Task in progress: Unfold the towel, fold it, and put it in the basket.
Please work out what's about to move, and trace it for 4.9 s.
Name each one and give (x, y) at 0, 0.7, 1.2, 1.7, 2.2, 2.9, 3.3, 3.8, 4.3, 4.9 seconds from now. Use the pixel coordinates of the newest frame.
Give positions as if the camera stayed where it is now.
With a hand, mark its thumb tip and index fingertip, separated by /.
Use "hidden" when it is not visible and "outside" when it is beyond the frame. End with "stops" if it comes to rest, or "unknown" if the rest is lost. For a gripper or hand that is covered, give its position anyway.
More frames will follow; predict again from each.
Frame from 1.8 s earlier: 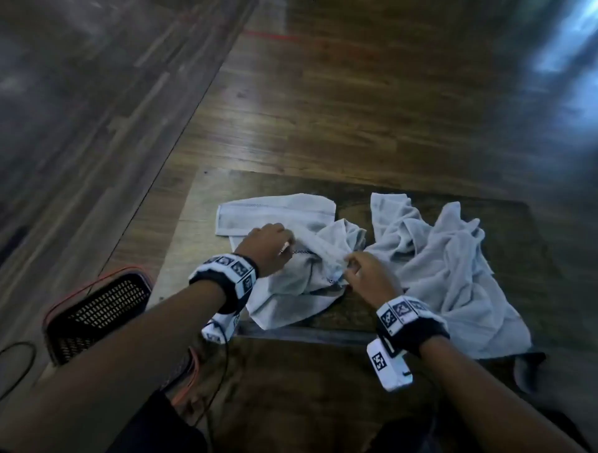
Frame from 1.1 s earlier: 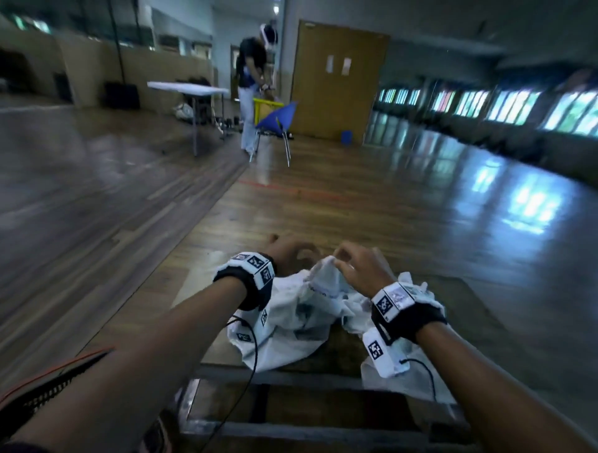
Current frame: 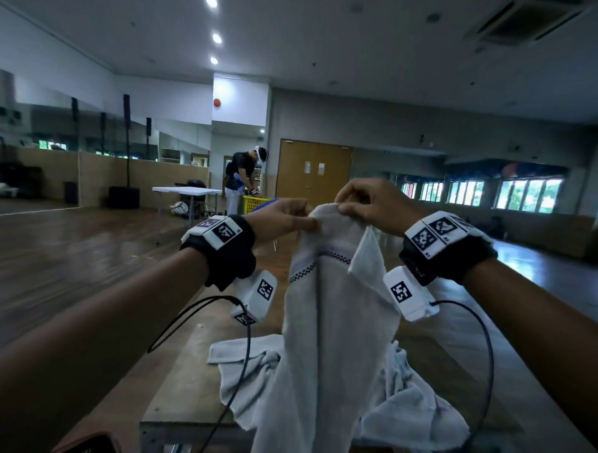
white towel with checkered stripe: (327, 327) (294, 320) (284, 250) (293, 262) (301, 222) (278, 404) (275, 407) (275, 415) (275, 408) (275, 406)
left hand: (319, 226)/(315, 225) (269, 195)/(265, 200) (227, 93)/(228, 102) (233, 175)/(232, 176) (246, 124)/(243, 130) (215, 381)/(211, 381) (223, 367)/(223, 367) (236, 380)/(232, 381) (231, 373)/(231, 373) (235, 370)/(236, 367)
right hand: (339, 207)/(337, 203) (376, 255)/(382, 258) (375, 151)/(375, 153) (365, 188)/(362, 186) (390, 152)/(384, 151) (337, 378)/(336, 380) (328, 367)/(327, 367) (319, 376)/(316, 377) (322, 379)/(320, 379) (324, 378)/(322, 379)

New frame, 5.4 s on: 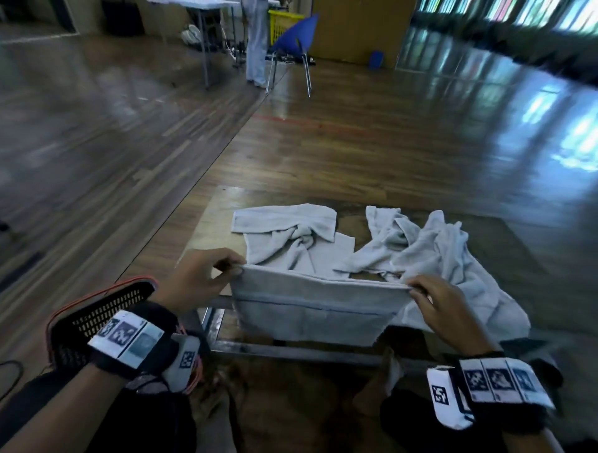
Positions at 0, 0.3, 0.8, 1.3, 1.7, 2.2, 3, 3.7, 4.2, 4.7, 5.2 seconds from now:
white towel with checkered stripe: (316, 305) (321, 323) (330, 208) (309, 287) (307, 286) (305, 287) (307, 284) (327, 208) (312, 269) stops
left hand: (238, 270)/(243, 264) (230, 251)/(232, 248) (229, 161)/(227, 155) (231, 298)/(232, 295) (250, 256)/(250, 254) (250, 259)/(252, 255) (250, 247)/(256, 237) (250, 216)/(252, 214) (248, 283)/(252, 282) (247, 284)/(245, 282) (295, 262)/(295, 242)
right hand: (414, 293)/(407, 286) (435, 279)/(420, 272) (446, 190)/(441, 178) (396, 315)/(391, 311) (370, 265)/(368, 268) (364, 263)/(362, 264) (371, 268)/(368, 267) (404, 245)/(407, 239) (372, 296)/(367, 294) (366, 290)/(363, 286) (306, 262)/(311, 245)

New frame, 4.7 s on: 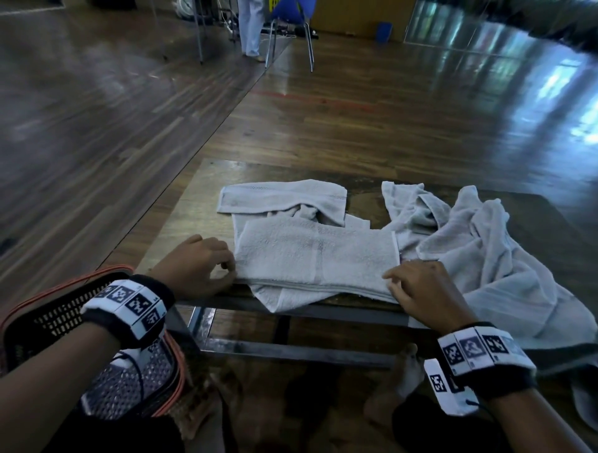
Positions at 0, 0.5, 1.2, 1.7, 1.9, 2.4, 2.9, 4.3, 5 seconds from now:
white towel with checkered stripe: (316, 258) (316, 256) (308, 258) (313, 261) (299, 258) (245, 235) (287, 242) (293, 250) (312, 258)
left hand: (234, 277)/(231, 274) (296, 248)/(296, 224) (245, 264)/(233, 254) (244, 270)/(226, 283) (242, 270)/(223, 273) (182, 203)/(180, 193) (305, 269)/(307, 257) (318, 299)/(314, 295) (321, 234)/(309, 223)
right hand: (388, 284)/(383, 279) (310, 248)/(316, 227) (352, 263)/(371, 237) (245, 219)/(250, 214) (245, 225)/(257, 223) (235, 146)/(237, 140) (325, 214)/(324, 214) (331, 243)/(335, 251) (339, 234)/(342, 200)

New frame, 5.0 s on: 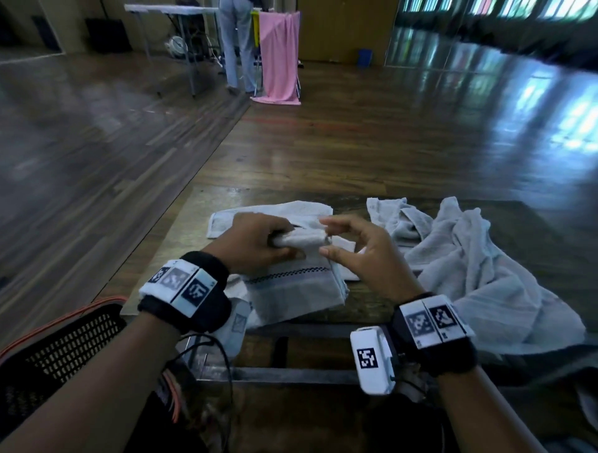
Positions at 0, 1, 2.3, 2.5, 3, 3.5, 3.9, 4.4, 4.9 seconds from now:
white towel with checkered stripe: (294, 276) (313, 298) (320, 297) (315, 295) (313, 295) (313, 293) (314, 294) (319, 290) outside
left hand: (303, 253)/(292, 243) (284, 260)/(270, 269) (309, 282)/(311, 271) (308, 285)/(309, 261) (276, 269)/(267, 273) (289, 274)/(270, 282) (287, 275)/(279, 275) (294, 268)/(287, 272) outside/(282, 450)
right hand: (319, 252)/(319, 220) (342, 263)/(347, 255) (337, 273)/(336, 269) (320, 289)/(330, 266) (362, 281)/(367, 286) (343, 283)/(361, 297) (335, 287)/(351, 300) (346, 296)/(347, 289) (358, 441)/(354, 427)

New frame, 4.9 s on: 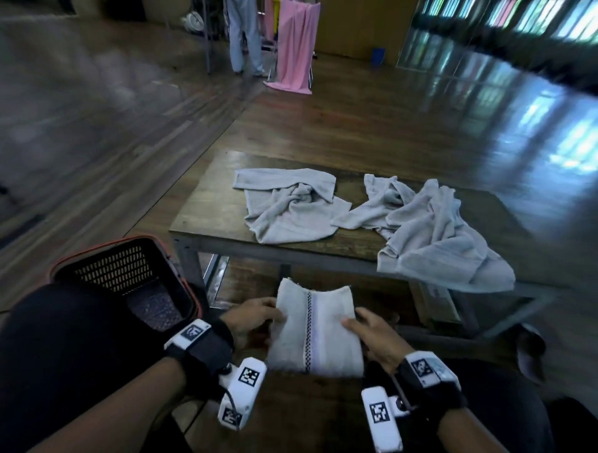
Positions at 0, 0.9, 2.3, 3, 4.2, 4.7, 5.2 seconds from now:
white towel with checkered stripe: (316, 329) (134, 271) (131, 302) (141, 301) stops
white towel with checkered stripe: (290, 204) (290, 204) (290, 204) (290, 204) (290, 204) (291, 209) (289, 228)
left hand: (287, 321)/(290, 314) (90, 281)/(93, 274) (120, 308)/(111, 298) (121, 306)/(120, 315) (251, 200)/(248, 196) (278, 237)/(275, 226) (237, 205)/(243, 194)
right hand: (340, 318)/(338, 313) (167, 241)/(164, 244) (145, 297)/(145, 285) (140, 285)/(148, 283) (348, 195)/(344, 197) (311, 238)/(311, 230) (318, 212)/(321, 200)

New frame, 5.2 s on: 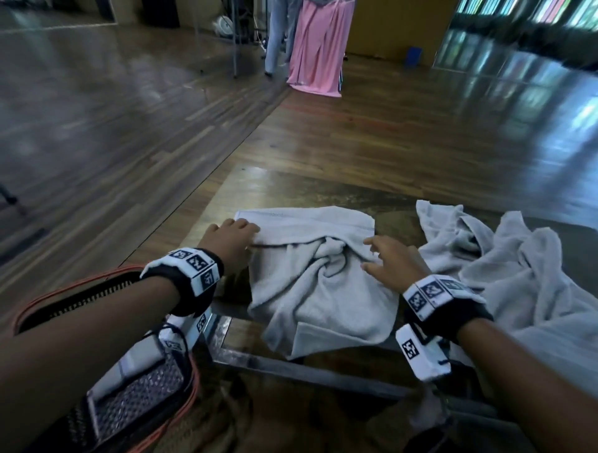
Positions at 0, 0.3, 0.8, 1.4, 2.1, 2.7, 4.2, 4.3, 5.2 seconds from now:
white towel with checkered stripe: (318, 276) (315, 274) (333, 235) hidden (418, 50) (390, 1) (311, 314) (311, 303) (309, 309)
left hand: (249, 247)/(258, 231) (239, 229)/(244, 232) (202, 45)/(210, 56) unknown
right hand: (360, 262)/(363, 242) (365, 240)/(363, 244) (513, 72)/(502, 77) unknown

